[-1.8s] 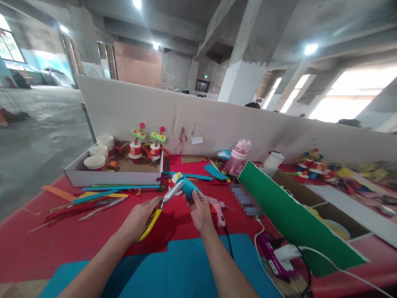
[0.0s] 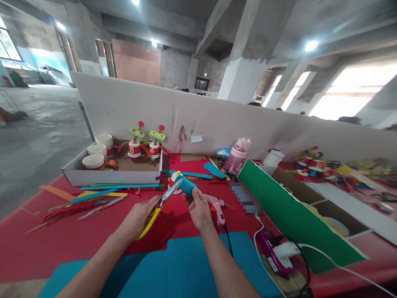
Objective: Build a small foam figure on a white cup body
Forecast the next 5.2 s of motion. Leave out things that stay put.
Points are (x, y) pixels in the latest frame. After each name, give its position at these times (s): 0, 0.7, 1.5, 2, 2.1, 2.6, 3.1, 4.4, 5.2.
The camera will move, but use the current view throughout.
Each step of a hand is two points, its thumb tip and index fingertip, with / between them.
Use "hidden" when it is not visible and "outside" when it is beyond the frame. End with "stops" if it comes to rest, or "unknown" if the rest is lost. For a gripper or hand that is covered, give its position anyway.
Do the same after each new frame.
blue foam tube: (187, 186) (189, 188) (188, 184) (188, 184) (188, 185) (188, 186) (187, 186) (186, 188) (179, 199)
scissors with yellow and red handles: (159, 204) (159, 204) (159, 204) (159, 204) (159, 204) (159, 205) (159, 204) (159, 203) (149, 194)
right hand: (193, 189)/(191, 187) (197, 185)/(194, 189) (193, 188)/(192, 187) (193, 188)/(191, 187) (194, 188)/(191, 187) (194, 189)/(191, 187) (193, 189)/(190, 188) (191, 190)/(188, 188) (187, 193)/(184, 194)

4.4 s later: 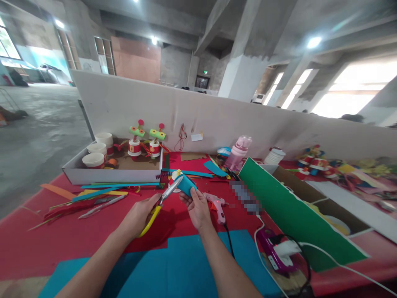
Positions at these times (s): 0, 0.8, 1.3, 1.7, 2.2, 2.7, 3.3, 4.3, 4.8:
blue foam tube: (187, 186) (180, 197) (171, 200) (176, 196) (173, 198) (173, 197) (177, 196) (192, 187) (197, 185)
scissors with yellow and red handles: (159, 202) (149, 193) (144, 188) (132, 202) (134, 209) (134, 209) (134, 209) (132, 202) (135, 192)
right hand: (192, 188)/(188, 187) (187, 192)/(185, 192) (173, 204)/(172, 202) (179, 198)/(178, 199) (176, 199)/(175, 201) (177, 198)/(177, 202) (181, 195)/(176, 199) (198, 185)/(194, 184) (204, 183)/(199, 184)

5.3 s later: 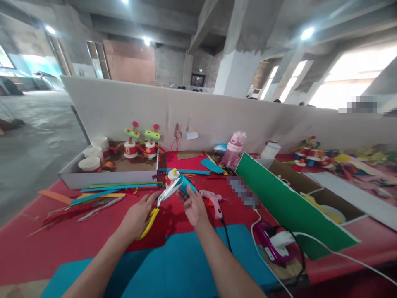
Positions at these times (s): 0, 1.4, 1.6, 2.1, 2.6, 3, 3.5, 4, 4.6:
blue foam tube: (187, 187) (184, 188) (184, 189) (185, 186) (178, 186) (167, 197) (169, 197) (173, 202) (156, 190)
scissors with yellow and red handles: (156, 204) (158, 205) (158, 205) (151, 200) (133, 208) (116, 215) stops
left hand: (154, 210)/(161, 193) (157, 212)/(161, 202) (158, 211)/(161, 202) (148, 206)/(153, 198) unknown
right hand: (187, 186)/(185, 186) (183, 189)/(182, 186) (182, 189)/(182, 186) (186, 186)/(183, 184) (179, 191)/(177, 186) (170, 204)/(168, 197) (177, 199)/(177, 193) (173, 196)/(178, 186) (223, 206)/(220, 209)

